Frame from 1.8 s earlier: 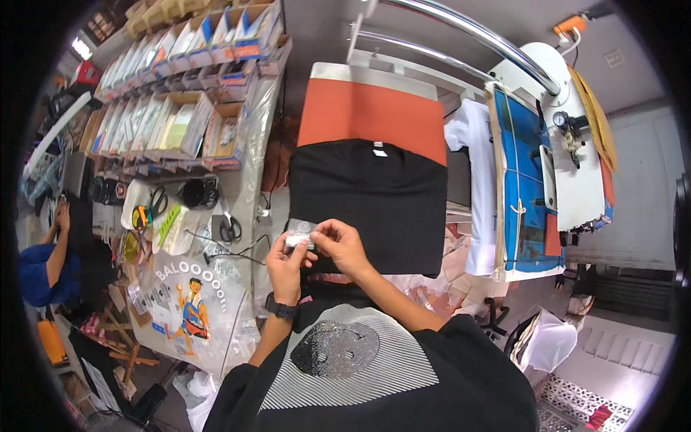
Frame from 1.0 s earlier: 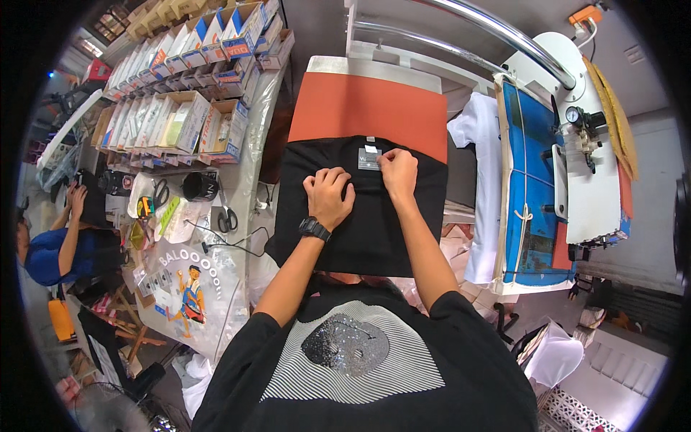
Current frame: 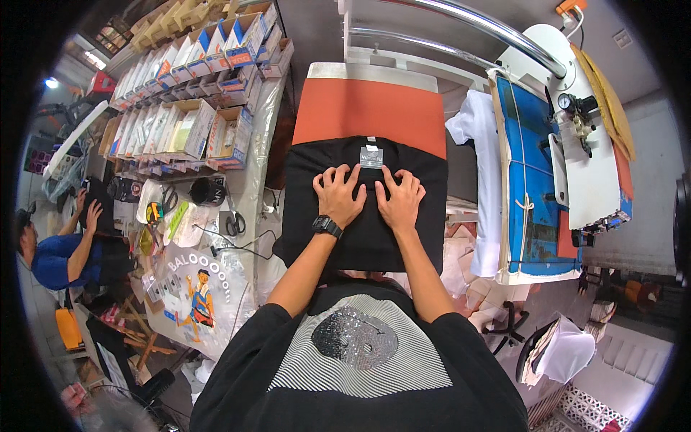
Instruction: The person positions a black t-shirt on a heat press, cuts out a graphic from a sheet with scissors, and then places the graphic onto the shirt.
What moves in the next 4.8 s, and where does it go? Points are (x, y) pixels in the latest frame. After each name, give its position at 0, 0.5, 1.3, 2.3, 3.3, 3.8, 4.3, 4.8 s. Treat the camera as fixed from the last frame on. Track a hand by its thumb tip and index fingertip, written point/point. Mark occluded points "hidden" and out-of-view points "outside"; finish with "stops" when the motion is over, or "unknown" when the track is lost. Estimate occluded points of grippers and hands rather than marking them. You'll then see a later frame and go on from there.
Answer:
blue and white sliding heat press head: (557, 171) (557, 171) (557, 171) (558, 177) (428, 150) (395, 145) (390, 124) (390, 124)
white t-shirt with blue fishball cart print: (486, 175) (486, 175) (486, 175) (486, 175) (486, 175) (486, 175) (486, 175) (566, 234)
left hand: (361, 187)/(357, 166) (362, 187)/(357, 167) (362, 185)/(355, 165) (298, 323)/(295, 324) (292, 285)/(294, 282) (304, 287)/(305, 285) (431, 290)/(425, 287) (528, 290)/(524, 289)
right hand: (379, 184)/(386, 168) (380, 183)/(386, 168) (382, 183)/(388, 168) (574, 252)/(576, 250) (422, 278)/(538, 256) (364, 257)/(427, 237) (428, 403)/(428, 397) (508, 323)/(540, 321)

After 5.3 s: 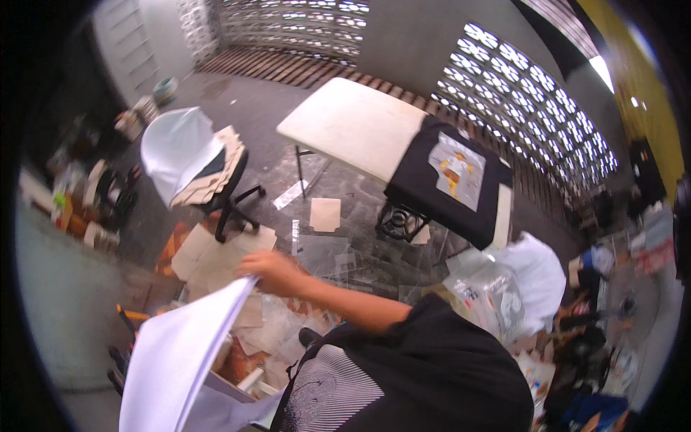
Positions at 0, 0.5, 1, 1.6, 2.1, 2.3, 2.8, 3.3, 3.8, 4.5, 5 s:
white t-shirt with blue fishball cart print: (178, 362) (420, 189) (379, 139) (378, 58) (349, 113) (408, 106) (408, 106) (408, 106) hidden hidden hidden
black t-shirt with Tahoo vendor print: (451, 178) (451, 178) (451, 178) (451, 178) (451, 178) (451, 178) (451, 178) (451, 178) (439, 180) (454, 250) (389, 323)
translucent transfer film sheet: (457, 170) (457, 170) (457, 170) (457, 170) (457, 170) (457, 170) (457, 170) (457, 174) (391, 304) (354, 348) hidden
right hand: (250, 284)/(243, 278) (478, 245)/(475, 234) (452, 124)/(448, 129) (426, 100)/(426, 101) (363, 178)/(365, 179) (402, 150)/(402, 151) (427, 135)/(425, 138) (433, 137)/(432, 139) (373, 331)/(368, 335) (340, 357)/(342, 373) (345, 301)/(345, 305)

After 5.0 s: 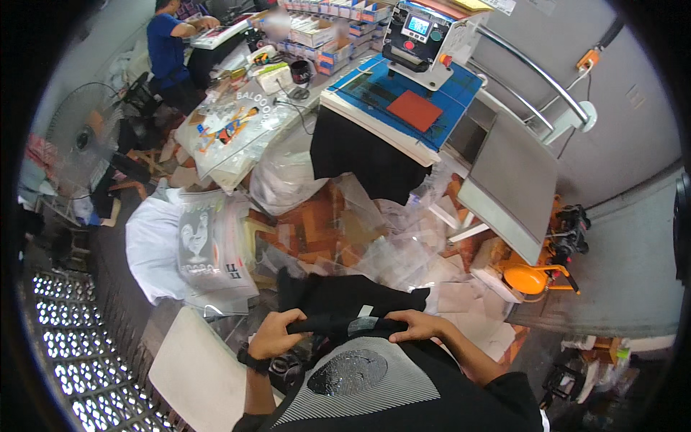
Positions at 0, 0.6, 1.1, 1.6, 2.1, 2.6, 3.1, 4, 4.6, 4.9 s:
black t-shirt with Tahoo vendor print: (351, 305) (337, 301) (378, 304) (477, 283) (529, 277) (503, 208) (494, 218) (516, 182) stops
left hand: (309, 334)/(304, 324) (265, 302)/(265, 286) (291, 276)/(281, 267) (410, 226)/(406, 221) (429, 177)/(415, 173) (503, 105)/(493, 100) (492, 114)/(483, 110) (418, 231)/(414, 233) (383, 249)/(382, 251) (395, 211)/(397, 217)
right hand: (389, 338)/(384, 328) (405, 316)/(410, 303) (492, 309)/(500, 306) (567, 316)/(572, 308) (595, 309)/(596, 311) (578, 187)/(578, 195) (565, 191)/(567, 201) (531, 261)/(526, 262) (523, 299)/(513, 300) (524, 284)/(512, 286)

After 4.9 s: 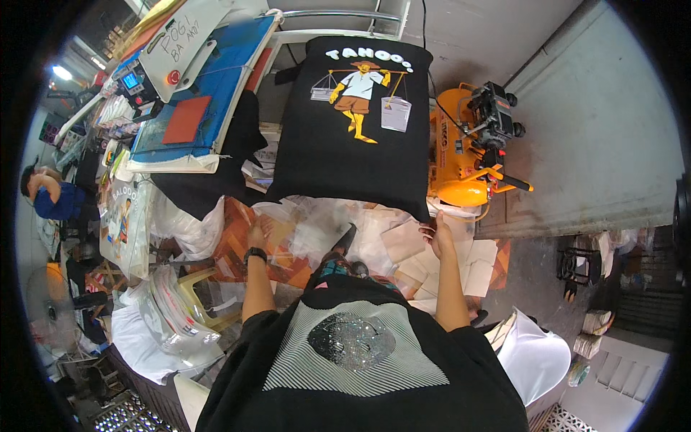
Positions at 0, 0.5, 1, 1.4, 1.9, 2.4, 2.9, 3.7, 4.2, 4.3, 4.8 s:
blue and white sliding heat press head: (184, 70) (184, 70) (184, 70) (184, 70) (184, 70) (192, 67) (196, 64) (319, 61) (346, 57) (352, 59) (367, 52)
black t-shirt with Tahoo vendor print: (356, 106) (360, 105) (361, 107) (361, 104) (285, 65) stops
left hand: (258, 214)/(268, 216) (255, 195)/(256, 195) (251, 198)/(254, 202) (258, 194)/(261, 198) (261, 290)/(263, 293) (214, 316)/(219, 317) (236, 314)/(238, 317) (257, 253)/(258, 251) (249, 270)/(252, 270) (242, 266)/(245, 267) (222, 282)/(226, 283)
right hand: (439, 211)/(427, 218) (448, 216)/(450, 216) (453, 222)/(452, 223) (450, 220)/(450, 217) (315, 191)/(311, 186) (163, 110)/(170, 104) (161, 108)/(169, 106) (271, 107)/(291, 105) (309, 99)/(327, 86) (313, 102)/(343, 78) (358, 99)/(438, 45)

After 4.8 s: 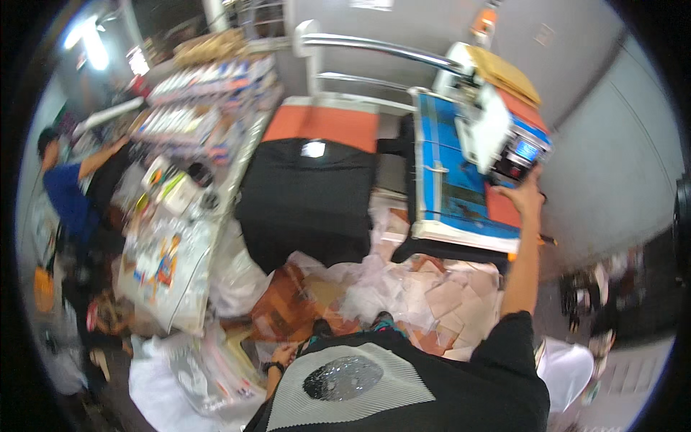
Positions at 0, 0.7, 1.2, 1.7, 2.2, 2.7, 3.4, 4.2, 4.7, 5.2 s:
small grey neck label transfer: (313, 149) (313, 149) (313, 149) (313, 149) (297, 156) (257, 150) (251, 112) (302, 88) (318, 106) (314, 100)
plain black t-shirt: (308, 203) (287, 195) (296, 206) (307, 202) (287, 182) (255, 174) (220, 164) (289, 133) (305, 163) (303, 157)
small red rubber pad: hidden hidden (282, 144) (214, 186) hidden hidden hidden hidden (217, 186) (217, 186)
left hand: (293, 348)/(294, 349) (298, 158)/(297, 157) (282, 146)/(277, 144) (233, 169)/(230, 167) (258, 149)/(256, 143) (175, 146)/(171, 140) (137, 137)/(133, 134) (219, 93)/(216, 100) (259, 102)/(253, 109) (275, 98)/(272, 97)
right hand: (490, 186)/(539, 158) (347, 164)/(352, 162) (367, 162)/(367, 160) (373, 158)/(373, 156) (362, 171)/(370, 166) (378, 169)/(391, 169) (442, 135)/(448, 136) (394, 99)/(398, 107) (380, 114)/(384, 120) (370, 108)/(375, 106)

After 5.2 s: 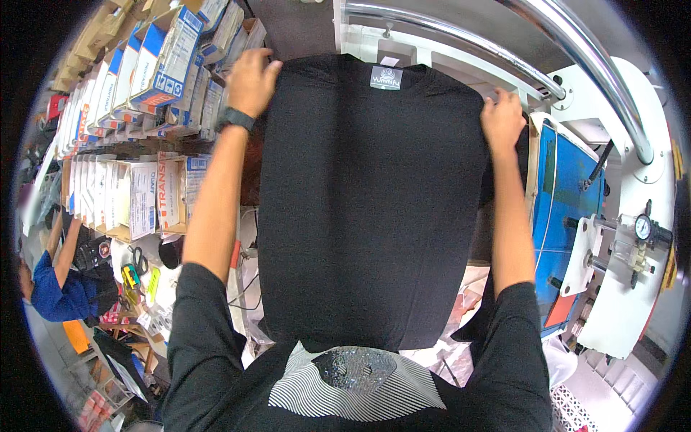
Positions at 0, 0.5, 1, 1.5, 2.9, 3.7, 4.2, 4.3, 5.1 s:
plain black t-shirt: (365, 205) (372, 213) (362, 237) (362, 268) (358, 221) (365, 199) (363, 200) (366, 200) (368, 205)
left hand: (289, 62)/(280, 55) (274, 184)/(262, 162) (249, 304)/(258, 302) (250, 316)/(253, 313) (245, 210)/(268, 210) (229, 126)/(231, 122) (224, 131)/(228, 127) (221, 130)/(226, 128) (249, 136)/(255, 145)
right hand: (486, 98)/(492, 94) (468, 209)/(484, 197) (455, 315)/(447, 311) (446, 334)/(444, 336) (478, 219)/(458, 218) (512, 176)/(506, 169) (498, 173)/(497, 169) (498, 174)/(496, 170) (490, 172)/(490, 176)

